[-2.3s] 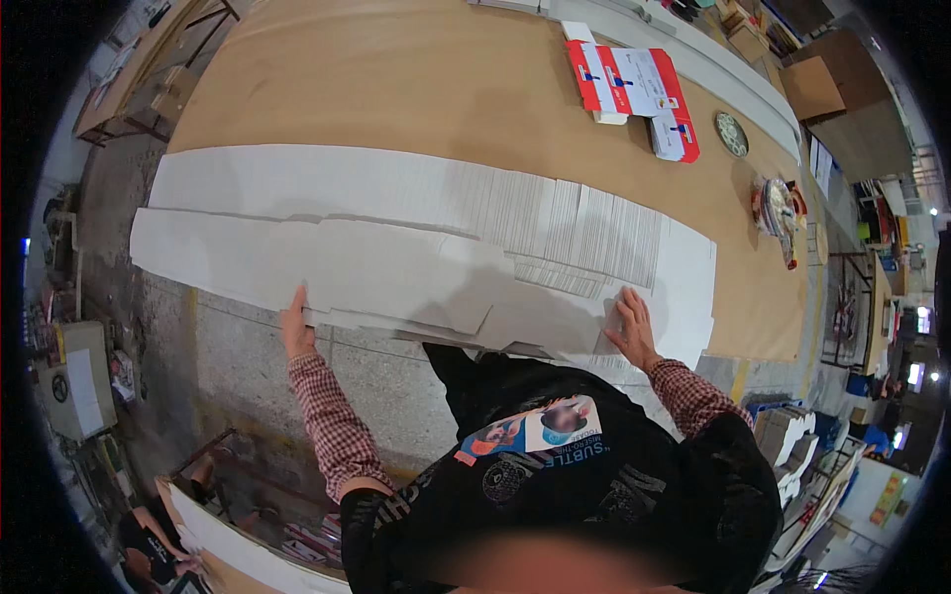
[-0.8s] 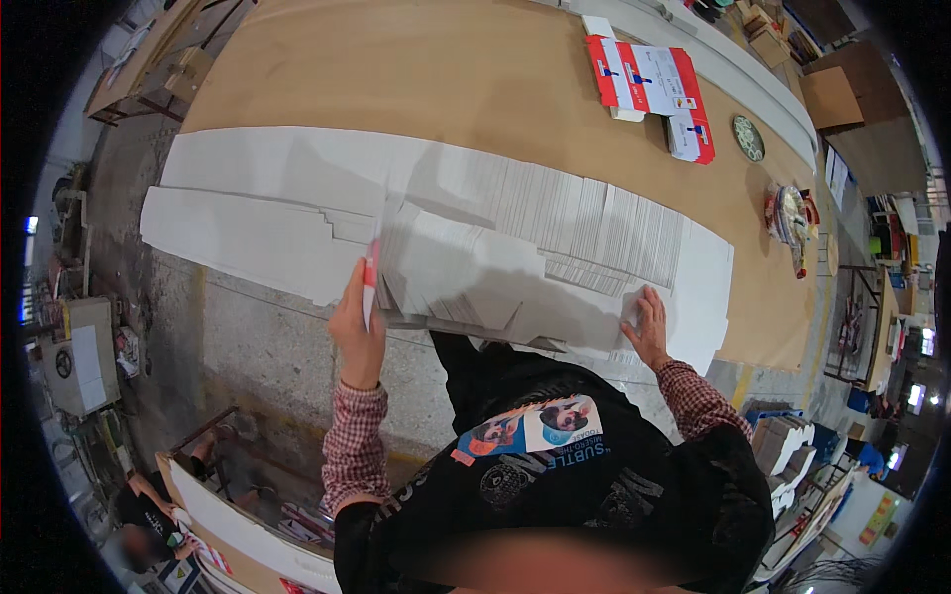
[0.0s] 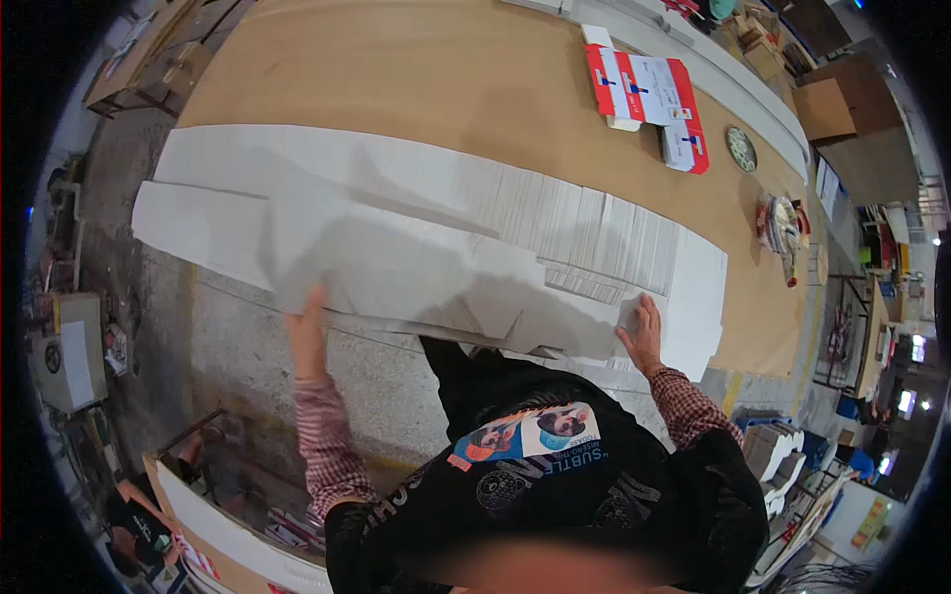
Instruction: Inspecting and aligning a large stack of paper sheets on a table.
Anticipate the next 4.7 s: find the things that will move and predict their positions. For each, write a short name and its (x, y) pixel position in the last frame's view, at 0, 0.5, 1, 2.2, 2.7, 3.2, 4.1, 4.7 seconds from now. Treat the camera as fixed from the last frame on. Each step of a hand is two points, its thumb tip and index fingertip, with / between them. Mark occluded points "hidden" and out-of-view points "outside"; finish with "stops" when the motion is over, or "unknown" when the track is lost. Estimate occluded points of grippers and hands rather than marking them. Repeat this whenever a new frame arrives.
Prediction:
stack of white die-cut cardboard sheets: (446, 276) (445, 284) (435, 281) (424, 278) (420, 278) (432, 282) (349, 262) (347, 259)
left hand: (316, 290)/(307, 270) (355, 289)/(341, 272) (325, 276)/(316, 276) (316, 291)/(313, 282) (316, 298)/(319, 287) (363, 307)/(363, 303) (354, 291)/(369, 291) (361, 291)/(378, 292)
right hand: (621, 330)/(637, 308) (623, 330)/(639, 309) (624, 330)/(638, 307) (627, 330)/(645, 310) (626, 329)/(643, 308) (632, 333)/(647, 308) (441, 236)/(437, 211) (331, 228)/(325, 215)

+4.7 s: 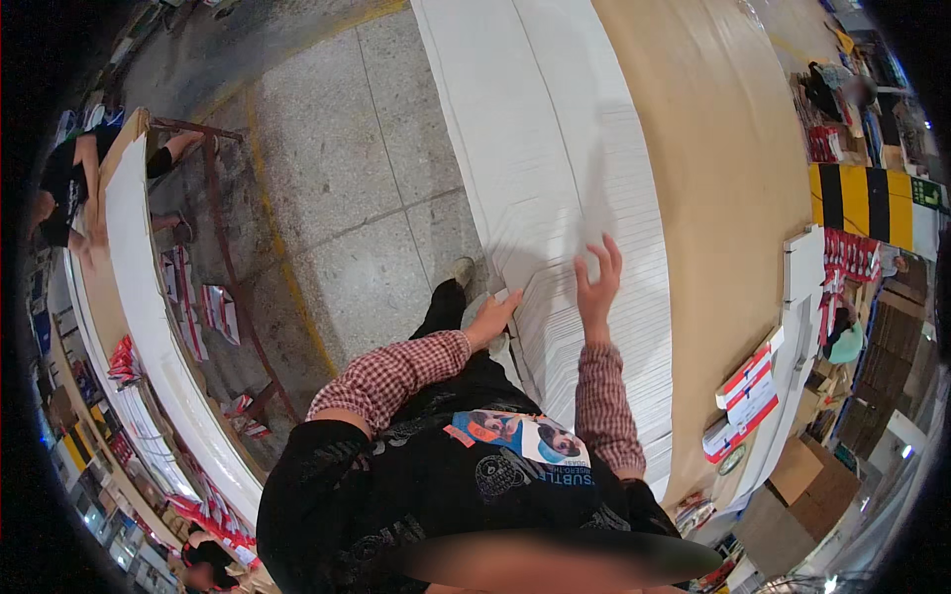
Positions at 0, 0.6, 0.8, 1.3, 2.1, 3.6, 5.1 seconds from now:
stack of white die-cut cardboard sheets: (532, 252) (531, 237) (532, 240) (530, 241) (542, 225) (537, 250) (544, 272)
left hand: (516, 293)/(515, 296) (512, 254)/(516, 220) (510, 248)/(517, 207) unknown
right hand: (579, 258)/(590, 246) (567, 226)/(582, 228) (574, 223)/(580, 230) (570, 219)/(584, 220) (583, 226)/(590, 235) (574, 247)/(581, 264) (587, 277)/(589, 281)

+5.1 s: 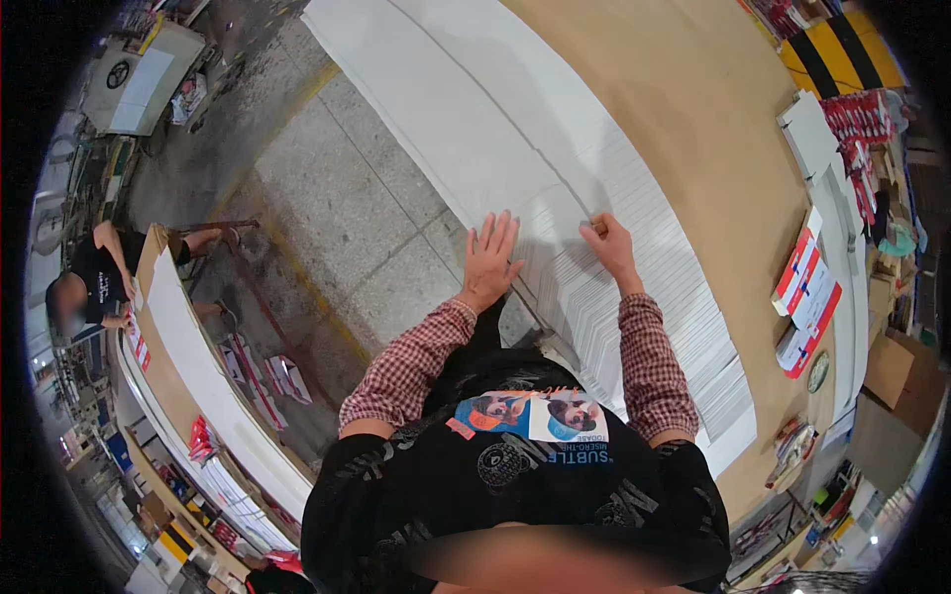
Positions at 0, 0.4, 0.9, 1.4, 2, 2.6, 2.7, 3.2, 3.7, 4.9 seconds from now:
stack of white die-cut cardboard sheets: (542, 230) (546, 227) (542, 229) (555, 230) (550, 239) (562, 239) (560, 241) (563, 241) (558, 244) (564, 254)
left hand: (523, 261)/(517, 222) (526, 261)/(516, 223) (526, 259)/(519, 220) (533, 260)/(529, 222) (529, 261)/(528, 225) (535, 269)/(535, 230) (538, 267)/(538, 230) (546, 267)/(544, 227) (543, 273)/(539, 233) (543, 283)/(545, 241)
right hand: (586, 221)/(594, 225) (590, 221)/(605, 231) (583, 222)/(597, 231) (605, 242)/(620, 239) (587, 236)/(602, 249) (602, 237)/(615, 252) (595, 240)/(610, 255) (595, 244)/(609, 250) (593, 246)/(611, 256) (596, 258)/(608, 264)

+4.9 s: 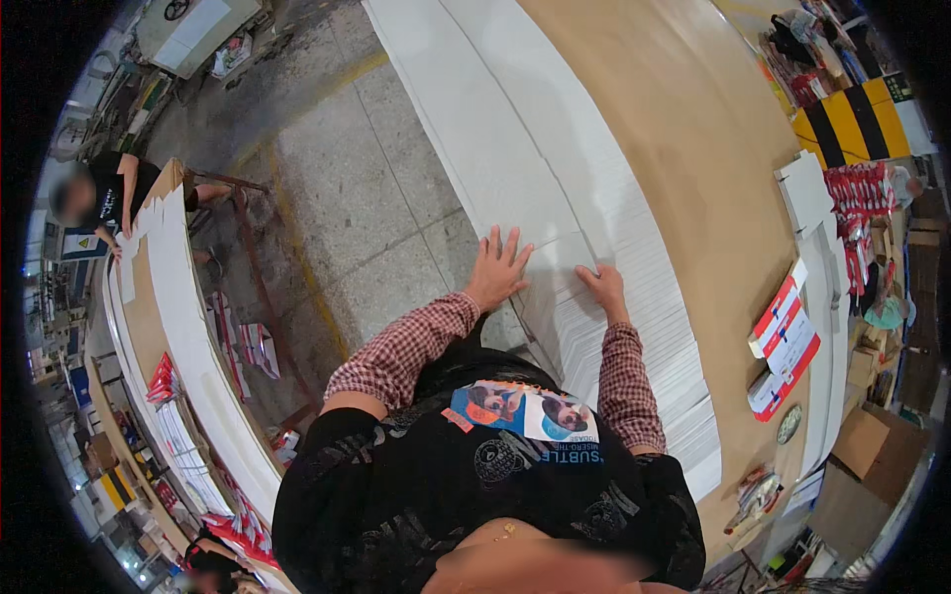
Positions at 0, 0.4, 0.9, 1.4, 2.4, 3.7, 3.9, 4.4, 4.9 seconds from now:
stack of white die-cut cardboard sheets: (547, 260) (546, 259) (552, 272) (564, 271) (553, 277) (554, 266) (543, 257) (533, 247) (542, 293)
right hand: (577, 268)/(588, 278) (575, 271)/(586, 272) (583, 287)/(595, 292) (610, 263)/(616, 281) (587, 265)/(595, 281) (591, 266)/(604, 267) (591, 243)/(608, 226) (561, 188)/(568, 170) (641, 361)/(658, 348)

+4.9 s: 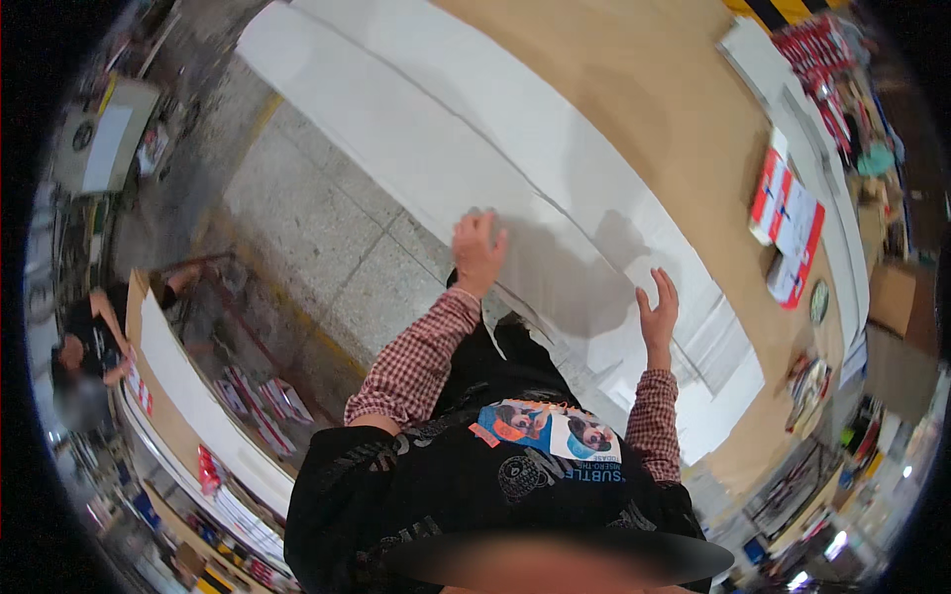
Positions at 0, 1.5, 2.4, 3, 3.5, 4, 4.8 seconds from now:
stack of white die-cut cardboard sheets: (513, 252) (549, 284) (576, 302) (611, 327) (600, 320) (593, 317) (590, 301)
left hand: (503, 234)/(492, 215) (477, 219)/(459, 218) (437, 278)/(491, 256) (556, 315)/(543, 291) (539, 296)/(527, 275) (521, 280)/(517, 266) (512, 269)/(521, 260)
right hand: (642, 290)/(656, 271) (707, 309)/(723, 302) (689, 425)/(700, 422) (675, 419)/(691, 413) (678, 419)/(692, 414) (681, 422)/(693, 416) (711, 304)/(706, 297)

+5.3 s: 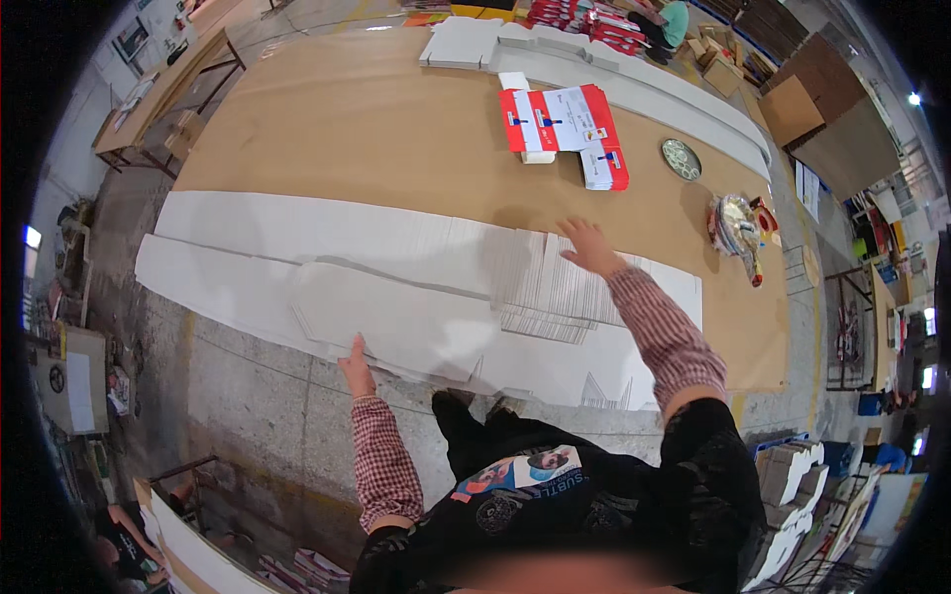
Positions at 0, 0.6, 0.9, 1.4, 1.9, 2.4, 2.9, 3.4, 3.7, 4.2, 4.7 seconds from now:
stack of white die-cut cardboard sheets: (431, 327) (437, 327) (433, 333) (443, 335) (447, 337) (453, 337) (452, 340) (454, 341) (442, 347) (415, 338) (397, 320)
left hand: (355, 339)/(348, 341) (366, 340)/(353, 334) (349, 339)/(350, 335) (353, 341)/(350, 341) (355, 340)/(350, 341) (346, 342)/(342, 338) (347, 340)/(342, 337) (345, 342)/(344, 345) (326, 345)/(335, 341) (332, 351)/(345, 354) (361, 345)/(376, 351)
right hand: (564, 260)/(560, 234) (633, 368)/(643, 343) (635, 368)/(645, 342) (641, 370)/(650, 344) (645, 372)/(655, 344) stops

